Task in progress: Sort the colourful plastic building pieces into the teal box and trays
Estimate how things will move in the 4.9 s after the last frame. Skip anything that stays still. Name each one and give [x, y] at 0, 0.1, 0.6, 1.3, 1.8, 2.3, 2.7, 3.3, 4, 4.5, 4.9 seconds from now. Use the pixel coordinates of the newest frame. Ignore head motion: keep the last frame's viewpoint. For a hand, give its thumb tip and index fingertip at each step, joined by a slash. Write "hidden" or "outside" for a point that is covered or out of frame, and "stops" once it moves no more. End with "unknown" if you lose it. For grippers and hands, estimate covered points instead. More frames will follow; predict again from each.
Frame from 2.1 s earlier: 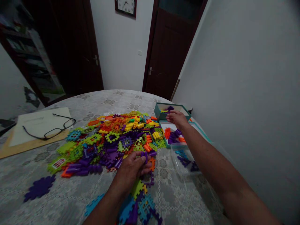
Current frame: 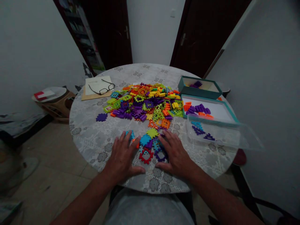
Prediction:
turquoise window tile: [157, 144] [157, 144] hidden hidden hidden hidden hidden [156, 138] [164, 132] [166, 129] [164, 139]
dark purple square frame: [161, 155] [160, 155] hidden hidden hidden [157, 136] [158, 135] [159, 149] stops
red ring gear: [146, 156] [146, 156] [145, 135] [149, 132] hidden hidden hidden hidden hidden hidden hidden
turquoise solid gear: [145, 140] [145, 140] [145, 128] [144, 123] hidden hidden hidden hidden hidden hidden hidden
purple peg connector: hidden hidden hidden hidden hidden [160, 119] [163, 118] [161, 121] [168, 111] hidden hidden
left hand: [143, 169]/[139, 138] [145, 167]/[140, 137] [146, 136]/[144, 122] [147, 138]/[141, 119] [150, 133]/[146, 119] [150, 133]/[147, 120] [151, 133]/[147, 119] [154, 128]/[154, 121] [161, 118]/[163, 114] [162, 112]/[165, 111] [162, 112]/[166, 111]
right hand: [157, 166]/[159, 138] [155, 167]/[157, 139] [149, 139]/[149, 126] [165, 120]/[172, 112] [160, 124]/[164, 116] [159, 123]/[161, 118] [163, 121]/[163, 118] [162, 120]/[160, 119] [171, 113]/[166, 115] [167, 111]/[166, 112] unknown

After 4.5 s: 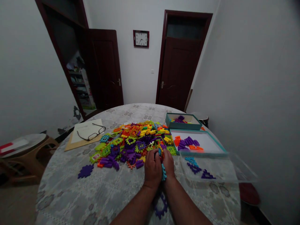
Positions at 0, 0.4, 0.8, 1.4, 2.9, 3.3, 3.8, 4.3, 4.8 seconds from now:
turquoise window tile: [164, 173] [163, 189] [161, 195] stops
turquoise solid gear: hidden hidden [160, 154] hidden [161, 150] [150, 161] [149, 162] [150, 162] [153, 161]
orange square frame: hidden hidden hidden hidden hidden hidden [154, 153] [152, 150] [158, 144]
purple peg connector: hidden hidden hidden hidden hidden [158, 151] [146, 150] stops
left hand: [156, 153]/[159, 151] [156, 154]/[160, 151] [155, 155]/[158, 149] [156, 157]/[159, 147] [153, 154]/[152, 151] [148, 147]/[151, 147] [150, 150]/[149, 147] [150, 152]/[148, 146] [151, 153]/[150, 145]

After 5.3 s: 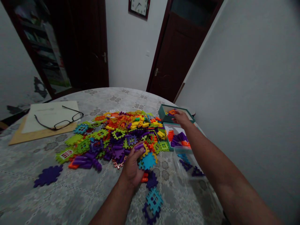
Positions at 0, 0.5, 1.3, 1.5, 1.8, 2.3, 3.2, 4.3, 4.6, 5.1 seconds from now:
turquoise solid gear: [148, 161] [150, 161] [151, 165] [151, 166] [153, 170] [148, 163] [148, 162] [148, 161] [150, 160] [147, 158]
purple peg connector: [139, 147] [140, 145] [150, 145] [150, 147] [152, 149] [171, 137] hidden hidden hidden hidden
small turquoise frame: hidden hidden hidden hidden hidden hidden hidden [156, 157] [157, 156] [158, 145]
left hand: [145, 149]/[142, 142] [146, 147]/[144, 145] [153, 150]/[152, 149] [155, 152]/[152, 147] [157, 157]/[153, 146] [151, 153]/[146, 143] [149, 151]/[145, 142] [144, 148]/[141, 144] [145, 148]/[142, 144] [143, 146]/[142, 144]
right hand: [172, 114]/[173, 111] [167, 126]/[164, 123] [153, 153]/[150, 152] [155, 152]/[151, 153] [152, 153]/[151, 155] [174, 136]/[172, 138] [154, 164]/[154, 156] [157, 159]/[156, 155] [156, 159]/[156, 154] [159, 142]/[160, 140]

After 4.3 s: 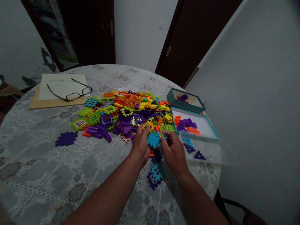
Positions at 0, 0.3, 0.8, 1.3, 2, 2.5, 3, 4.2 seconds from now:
turquoise solid gear: [154, 139] [155, 139] [153, 136] [150, 138] [153, 139] [168, 133] [189, 95] hidden
lime solid gear: hidden hidden hidden hidden hidden hidden [152, 140] [154, 133]
yellow square frame: [149, 126] [148, 126] [148, 125] [147, 125] [149, 125] [151, 128] [152, 130] [167, 133]
small turquoise frame: [162, 136] [163, 135] [165, 125] [180, 98] hidden hidden hidden hidden
right hand: [162, 138]/[162, 135] [163, 138]/[163, 134] [167, 123]/[168, 121] [183, 97]/[186, 96] [154, 144]/[155, 135] [173, 133]/[171, 128] [187, 99]/[189, 99] [172, 128]/[169, 133]

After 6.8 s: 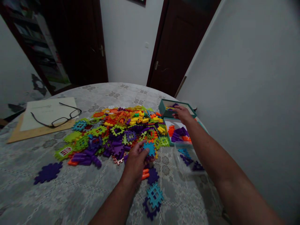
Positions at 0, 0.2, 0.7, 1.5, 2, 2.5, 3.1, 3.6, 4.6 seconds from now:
red ring gear: hidden hidden [151, 160] [150, 153] [151, 150] [152, 150] [149, 148] [148, 147] [151, 148]
turquoise square plate: [149, 149] [150, 148] [158, 145] [169, 114] [176, 109] stops
left hand: [150, 148]/[146, 141] [150, 147]/[145, 142] [152, 146]/[149, 142] [150, 147]/[147, 143] [151, 147]/[147, 142] [150, 146]/[147, 141] [145, 144]/[144, 141] [145, 143]/[144, 142] [150, 145]/[147, 142]
right hand: [173, 109]/[174, 107] [171, 113]/[171, 112] [161, 145]/[160, 142] [174, 113]/[174, 114] [165, 128]/[163, 128] [158, 151]/[155, 145] [164, 148]/[162, 144] [167, 149]/[166, 149] [155, 149]/[154, 150]

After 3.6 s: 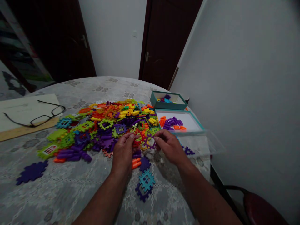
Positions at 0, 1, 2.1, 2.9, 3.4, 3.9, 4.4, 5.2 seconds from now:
turquoise window tile: [147, 180] [147, 180] [147, 180] [145, 183] [140, 163] hidden hidden hidden
red ring gear: [137, 139] [141, 138] [163, 102] hidden hidden hidden hidden hidden
orange peg connector: [136, 163] [136, 163] [136, 163] [136, 163] [131, 164] [132, 160] [129, 161] [129, 161]
left hand: [134, 135]/[134, 134] [139, 136]/[137, 134] [134, 136]/[136, 140] [124, 134]/[126, 135] [120, 133]/[123, 135] [115, 132]/[119, 133] [42, 150]/[28, 148] [78, 139]/[68, 140]
right hand: [155, 138]/[155, 139] [144, 140]/[144, 141] [165, 102]/[166, 99] [146, 212]/[142, 180] [131, 174]/[133, 148] [132, 162]/[134, 151] [134, 162]/[134, 150] [130, 167]/[131, 151]

